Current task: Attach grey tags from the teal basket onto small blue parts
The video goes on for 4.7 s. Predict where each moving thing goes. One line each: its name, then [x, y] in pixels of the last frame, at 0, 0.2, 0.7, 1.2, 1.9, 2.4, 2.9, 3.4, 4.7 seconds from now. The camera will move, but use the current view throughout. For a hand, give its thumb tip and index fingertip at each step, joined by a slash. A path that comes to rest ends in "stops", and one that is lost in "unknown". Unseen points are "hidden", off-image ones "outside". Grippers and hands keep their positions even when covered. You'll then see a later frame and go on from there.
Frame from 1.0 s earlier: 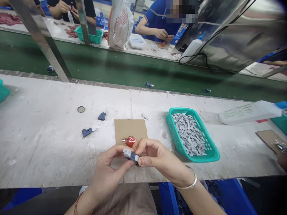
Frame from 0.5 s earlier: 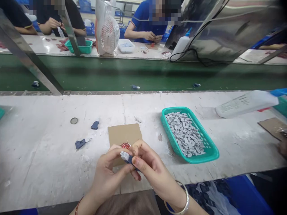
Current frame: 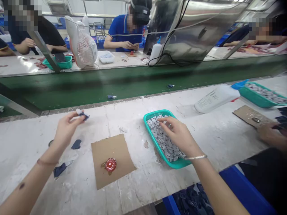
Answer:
blue part with white tip: [83, 115] [75, 98] [66, 99] stops
blue part with white tip: [111, 97] [111, 97] [111, 97] [83, 95] [65, 184] [81, 188] [82, 185] [79, 187] [88, 194]
small grey tag: hidden hidden [140, 135] [133, 150] [123, 155] [102, 163] [103, 163] [100, 167] [98, 193]
left hand: [86, 115]/[84, 113] [78, 98]/[76, 97] [95, 97]/[96, 93] [86, 96]/[89, 93] [80, 181]/[83, 174] [90, 188]/[93, 180] [90, 185]/[93, 180] [90, 185]/[94, 178] [98, 193]/[100, 186]
right hand: [160, 122]/[156, 122] [158, 122]/[155, 124] [147, 140]/[138, 135] [137, 157]/[131, 155] [126, 155]/[122, 151] [105, 164]/[99, 164] [106, 163]/[102, 167] [102, 167]/[99, 169] [89, 202]/[98, 192]

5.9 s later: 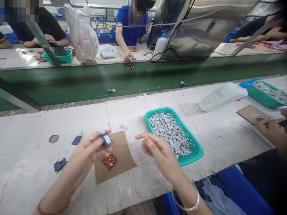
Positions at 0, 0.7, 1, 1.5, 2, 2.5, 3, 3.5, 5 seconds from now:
blue part with white tip: [105, 139] [75, 92] [61, 95] stops
blue part with white tip: [111, 91] [111, 91] [111, 91] [85, 95] [67, 161] [81, 179] [90, 178] [90, 178] [72, 199]
small grey tag: hidden hidden [158, 121] [134, 151] [130, 152] [119, 154] [103, 159] [105, 162] [98, 188]
left hand: [106, 137]/[110, 132] [76, 95]/[75, 94] [94, 93]/[94, 88] [87, 97]/[90, 96] [76, 155]/[80, 153] [87, 177]/[91, 171] [93, 179]/[98, 173] [94, 180]/[99, 173] [96, 187]/[96, 179]
right hand: [145, 136]/[136, 139] [158, 123]/[156, 124] [160, 122]/[158, 123] [139, 156]/[135, 157] [133, 153]/[130, 154] [122, 155]/[117, 153] [105, 159]/[103, 165] [106, 161]/[104, 165] [93, 177]/[93, 167]

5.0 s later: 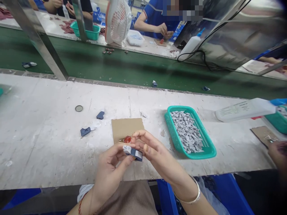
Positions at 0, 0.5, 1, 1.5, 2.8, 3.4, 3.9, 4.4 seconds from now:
blue part with white tip: [133, 153] [138, 144] [106, 91] [104, 73] [38, 62] stops
blue part with white tip: [154, 84] [154, 84] [154, 84] [154, 84] [110, 120] [115, 148] [118, 150] [119, 148]
small grey tag: hidden hidden hidden hidden [153, 140] [129, 140] [128, 139] [130, 139]
left hand: [135, 154]/[136, 147] [144, 147]/[142, 134] [121, 90]/[114, 83] [112, 73]/[109, 70] [115, 120]/[116, 117] [115, 149]/[115, 146] [119, 150]/[120, 148] [119, 149]/[120, 146]
right hand: [140, 144]/[133, 138] [143, 140]/[135, 131] [195, 121]/[189, 119] [184, 113]/[179, 116] [158, 141]/[151, 141] [131, 141]/[128, 144] [131, 140]/[129, 143] [131, 140]/[129, 141]

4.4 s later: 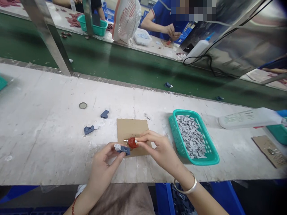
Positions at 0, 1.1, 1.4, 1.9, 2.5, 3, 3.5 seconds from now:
blue part with white tip: [123, 149] [135, 158] [136, 156] [133, 144] [105, 67] [98, 67] [98, 67]
blue part with white tip: [169, 85] [169, 85] [169, 85] [169, 85] [169, 85] [169, 85] [173, 72]
white glue bottle with blue nozzle: [251, 118] [251, 118] [251, 118] [251, 118] [251, 118] [257, 117] [198, 128]
small grey tag: [136, 141] [142, 162] hidden hidden hidden hidden hidden
left hand: [124, 151]/[126, 148] [136, 158]/[137, 153] [140, 159]/[143, 160] [149, 150]/[145, 140] [122, 67]/[116, 67] [138, 78]/[137, 74] [134, 80]/[134, 80]
right hand: [138, 142]/[135, 144] [145, 157]/[140, 155] [143, 149]/[136, 151] [151, 141]/[136, 133] [271, 161]/[271, 156] [247, 112]/[267, 121] [208, 132]/[210, 116]

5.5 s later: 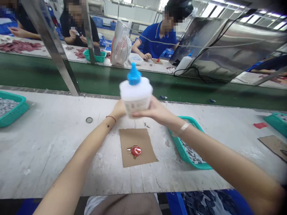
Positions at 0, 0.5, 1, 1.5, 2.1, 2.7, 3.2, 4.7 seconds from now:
blue part with white tip: hidden [134, 103] [138, 101] [157, 93] [147, 109] [131, 138] [121, 152] [135, 154]
blue part with white tip: [163, 97] [163, 97] [163, 97] [156, 95] [139, 112] [134, 114] stops
white glue bottle with blue nozzle: [136, 96] [24, 97] [54, 108] stops
small grey tag: hidden hidden hidden hidden [163, 143] [160, 147] [155, 146] [138, 153]
right hand: [131, 115]/[130, 93] [31, 112]/[33, 94] [150, 107]/[145, 107] [188, 127]/[185, 130] [167, 145]/[163, 145] [163, 149]/[161, 145] [157, 146]/[154, 145] [140, 154]/[137, 154]

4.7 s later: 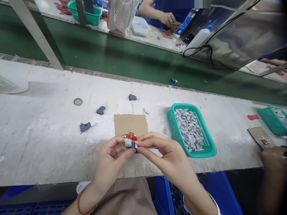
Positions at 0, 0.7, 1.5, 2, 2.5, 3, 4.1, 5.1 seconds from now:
blue part with white tip: [131, 145] [139, 145] [150, 50] [156, 42] stops
blue part with white tip: [174, 80] [174, 80] [174, 80] [174, 80] [156, 65] [126, 103] [122, 147] [120, 147]
small grey tag: hidden hidden hidden hidden hidden hidden [155, 138] [135, 137]
left hand: [135, 148]/[132, 142] [143, 147]/[141, 142] [115, 67]/[111, 62] [143, 68]/[143, 64] [146, 70]/[148, 70] [119, 107]/[117, 103] [125, 146]/[123, 143] [123, 148]/[121, 142]
right hand: [138, 146]/[134, 146] [145, 140]/[140, 139] [186, 113]/[182, 113] [185, 113]/[182, 114] [186, 114]/[182, 115] [190, 115]/[182, 114] [158, 136]/[157, 140] [138, 138]/[134, 140]

